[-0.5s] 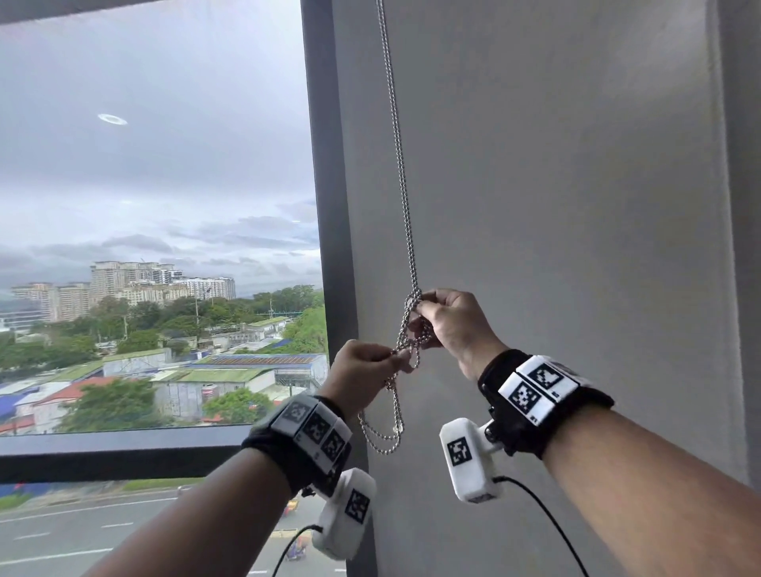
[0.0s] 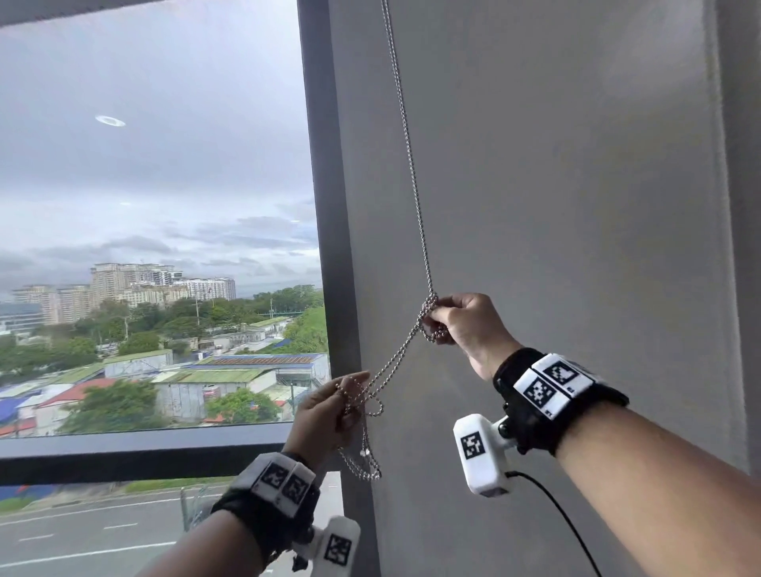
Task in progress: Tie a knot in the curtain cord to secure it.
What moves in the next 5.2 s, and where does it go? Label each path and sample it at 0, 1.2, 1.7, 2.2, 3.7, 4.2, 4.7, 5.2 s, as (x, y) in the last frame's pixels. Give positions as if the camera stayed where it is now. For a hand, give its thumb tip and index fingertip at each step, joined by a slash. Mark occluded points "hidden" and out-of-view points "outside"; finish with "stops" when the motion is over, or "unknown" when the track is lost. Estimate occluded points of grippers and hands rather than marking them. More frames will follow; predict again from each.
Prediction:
silver beaded curtain cord: (430, 300) (413, 322) (403, 326) (418, 325) (393, 286) (404, 295) (416, 295) (427, 304)
left hand: (355, 385)/(370, 378) (405, 351)/(414, 364) (412, 401)/(417, 416) (384, 347)/(394, 359) (406, 310)/(389, 299) (398, 318)/(384, 300) (362, 354)/(347, 364) (359, 355)/(356, 383)
right hand: (433, 313)/(424, 315) (406, 320)/(401, 340) (400, 324)/(394, 334) (411, 324)/(408, 326) (398, 287)/(385, 284) (414, 296)/(397, 307) (425, 317)/(420, 327) (426, 322)/(423, 328)

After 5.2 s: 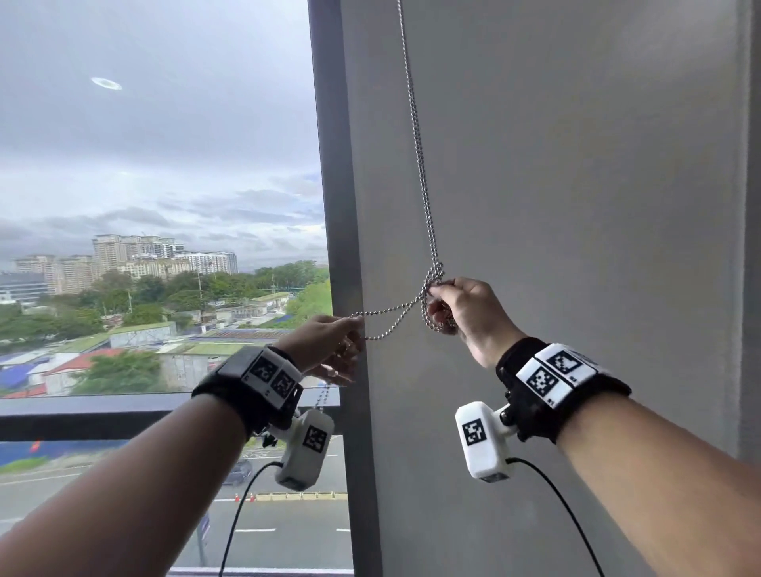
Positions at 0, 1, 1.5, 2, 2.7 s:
silver beaded curtain cord: (434, 272) (405, 311) stops
left hand: (365, 322)/(362, 349) (406, 341)/(416, 349) (403, 351)/(418, 366) (405, 363)/(420, 376) (405, 386)/(417, 396)
right hand: (432, 291)/(430, 297) (412, 334)/(410, 321) (416, 328)/(409, 315) (392, 314)/(392, 328) (394, 345)/(392, 351)

